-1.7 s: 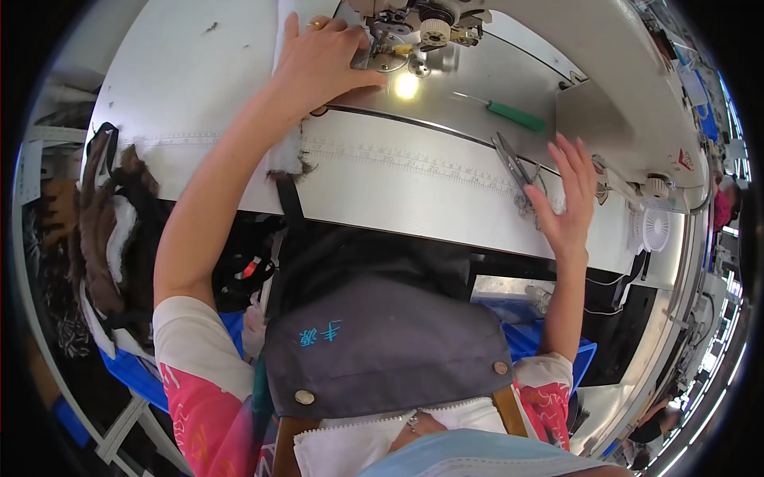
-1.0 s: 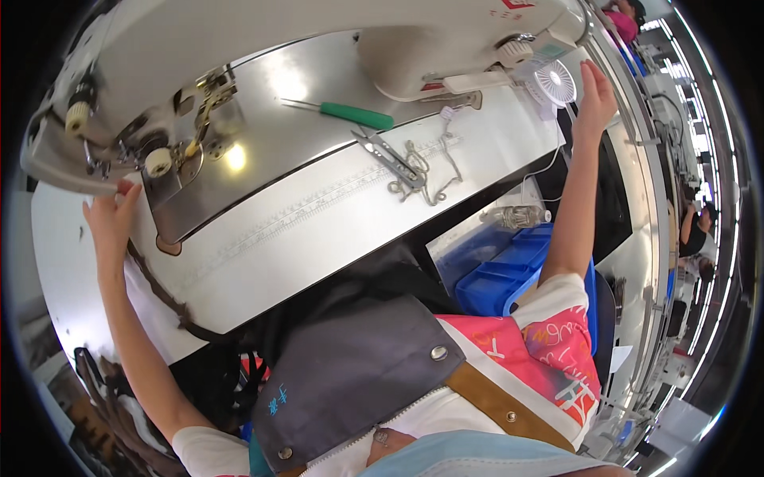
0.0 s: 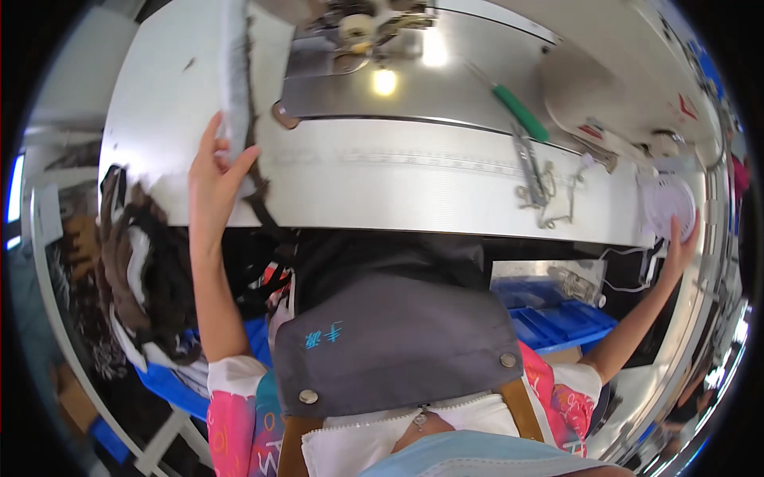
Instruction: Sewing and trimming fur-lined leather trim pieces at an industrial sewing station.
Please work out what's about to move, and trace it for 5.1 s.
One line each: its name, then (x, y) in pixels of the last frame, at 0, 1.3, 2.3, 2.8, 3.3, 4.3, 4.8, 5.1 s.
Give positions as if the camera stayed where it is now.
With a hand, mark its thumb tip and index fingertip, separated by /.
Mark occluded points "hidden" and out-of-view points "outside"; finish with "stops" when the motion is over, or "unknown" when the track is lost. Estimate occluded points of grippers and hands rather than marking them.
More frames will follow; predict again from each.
brown fur strip with white padding: (236, 72) (216, 124) (269, 172) (265, 167) (267, 174) (271, 175) (270, 182) (269, 181)
metal thread snips on a cord: (528, 165) (507, 148) (281, 233) (293, 233) (291, 231) (293, 225) (294, 224) (288, 230)
left hand: (249, 150)/(219, 117) (226, 198)/(214, 173) (275, 251)/(271, 237) (281, 251)/(277, 248) (281, 252)/(275, 242) (289, 254)/(282, 234) stops
right hand: (678, 214)/(695, 207) (509, 157)/(507, 139) (296, 238)/(278, 226) (307, 237)/(286, 226) (301, 235)/(287, 225) (305, 234)/(291, 221) (307, 229)/(295, 217) (307, 230)/(288, 221)

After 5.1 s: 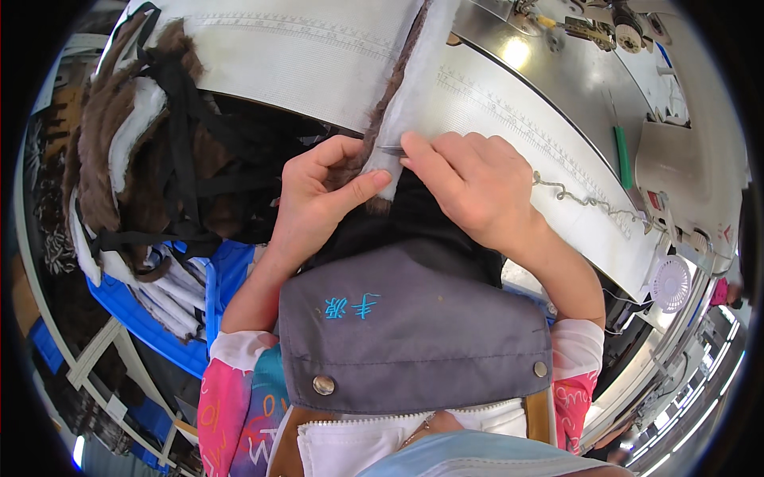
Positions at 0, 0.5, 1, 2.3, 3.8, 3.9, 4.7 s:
brown fur strip with white padding: (403, 83) (406, 85) (408, 81) (479, 117) (466, 30) (473, 35) (471, 63)
metal thread snips on a cord: (398, 151) (412, 154) (411, 155) (473, 277) hidden hidden (507, 180)
left hand: (385, 175)/(381, 151) (386, 179)/(383, 153) (384, 178)/(384, 149) (467, 189)/(479, 193) (413, 139)/(418, 126) (423, 139)/(427, 127) (443, 165)/(448, 156)
right hand: (421, 162)/(418, 142) (419, 166)/(419, 143) (425, 168)/(425, 143) (469, 241)/(460, 270) (468, 194)/(464, 181) (479, 191)/(470, 178) (478, 180)/(477, 179)

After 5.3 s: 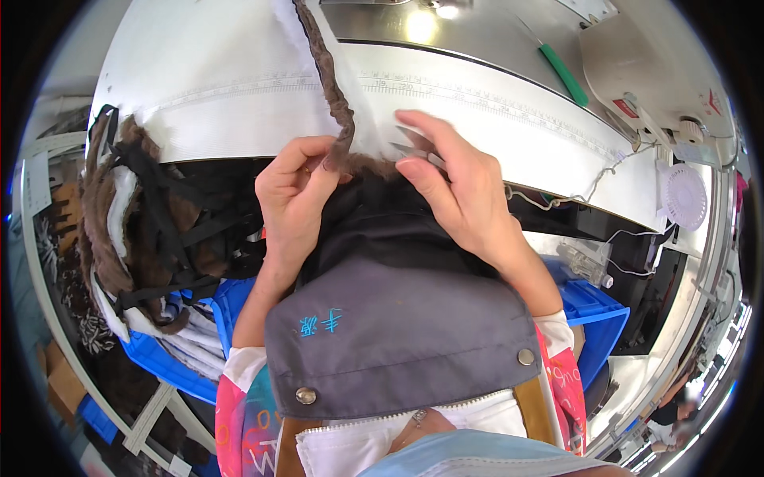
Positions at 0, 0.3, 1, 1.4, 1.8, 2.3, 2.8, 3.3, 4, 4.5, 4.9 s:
brown fur strip with white padding: (327, 69) (325, 78) (324, 80) (326, 80) (344, 77) (355, 69) (366, 71) (368, 79) stops
metal thread snips on a cord: (424, 149) (386, 159) (370, 169) (368, 169) (408, 184) (444, 159) (434, 214) (432, 213) hidden hidden (438, 205)
left hand: (334, 153)/(338, 144) (335, 168)/(341, 154) (333, 182)/(331, 169) (337, 182)/(338, 168) (357, 170)/(360, 160) (374, 164)/(369, 148) (385, 151)/(387, 145) (389, 160)/(387, 152) (388, 161)/(390, 156) (387, 164)/(385, 157) (379, 161)/(378, 151)
right hand: (398, 167)/(402, 142) (393, 173)/(400, 145) (387, 180)/(393, 154) (390, 180)/(388, 155) (396, 177)/(392, 158) (408, 163)/(403, 161) (441, 169)/(389, 199) (421, 172)/(393, 193) (411, 174)/(397, 191) (413, 170)/(399, 193) (427, 175)/(408, 190)

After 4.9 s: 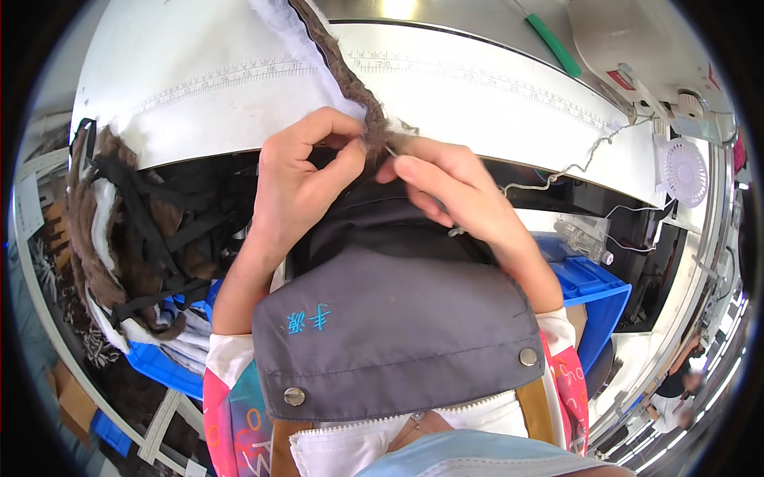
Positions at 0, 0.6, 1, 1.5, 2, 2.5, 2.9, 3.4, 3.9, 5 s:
brown fur strip with white padding: (334, 60) (338, 59) (326, 64) (326, 67) (323, 78) (338, 83) (343, 83) (340, 96) (259, 119) (317, 86)
metal thread snips on a cord: (424, 188) (477, 124) (479, 121) (425, 160) (425, 152) (438, 144) (413, 166) (415, 175) (436, 217) (407, 182)
left hand: (357, 146)/(356, 135) (329, 140)/(335, 142) (356, 140)/(348, 141) (359, 157)/(355, 155) (355, 163)/(341, 163) (359, 167)/(359, 159) (358, 174)/(362, 162) (347, 178)/(344, 175) (237, 85)/(277, 90) (347, 176)/(319, 161)
right hand: (410, 157)/(391, 175) (436, 129)/(432, 133) (439, 128)/(434, 128) (393, 161)/(393, 129) (386, 169)/(381, 164) (401, 157)/(393, 152) (387, 167)/(399, 161) (393, 184)/(391, 171) (396, 206)/(396, 212) (387, 169)/(380, 154)

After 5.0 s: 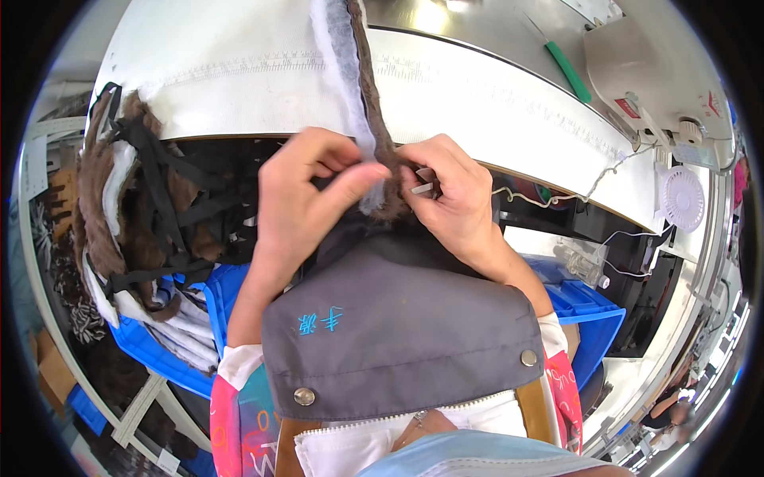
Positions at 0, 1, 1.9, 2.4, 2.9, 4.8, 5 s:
brown fur strip with white padding: (356, 83) (376, 83) (375, 88) (376, 89) (376, 90) (405, 100) (396, 102)
metal thread snips on a cord: (426, 182) (430, 212) (430, 208) (430, 209) (411, 177) (457, 228) (468, 232)
left hand: (374, 168)/(348, 152) (386, 159)/(384, 152) (377, 176)/(377, 166) (380, 179)/(380, 172) (371, 178)/(372, 171) (393, 174)/(397, 170) (384, 173)/(389, 168)
right hand: (408, 169)/(406, 153) (432, 165)/(383, 201) (421, 162)/(392, 204) (416, 166)/(391, 208) (408, 187)/(410, 173) (426, 217)/(442, 212) (433, 227)/(453, 226)

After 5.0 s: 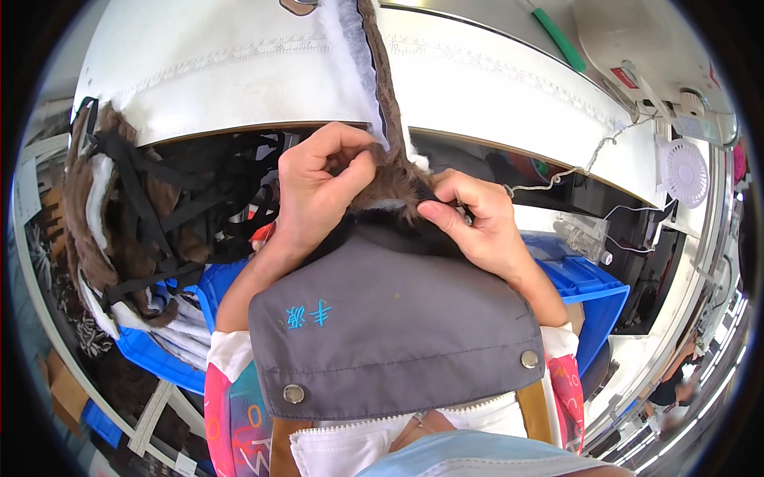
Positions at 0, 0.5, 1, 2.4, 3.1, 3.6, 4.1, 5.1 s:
brown fur strip with white padding: (371, 78) (389, 76) (376, 71) (389, 68) (379, 68) (373, 72) (382, 76) (376, 78)
metal thread snips on a cord: (461, 212) (467, 190) (458, 147) (449, 196) (434, 154) (451, 159) (448, 203) (441, 205)
left hand: (365, 155)/(370, 149) (399, 161)/(393, 151) (387, 158)/(387, 153) (405, 146)/(407, 137) (385, 154)/(386, 143) (385, 155)/(382, 152) (394, 151)/(392, 151) (396, 157)/(390, 154)
right hand: (421, 209)/(443, 207) (437, 189)/(453, 206) (422, 156)/(419, 147) (446, 145)/(406, 189) (416, 165)/(429, 149) (421, 165)/(416, 163) (450, 154)/(400, 197) (421, 154)/(401, 195)

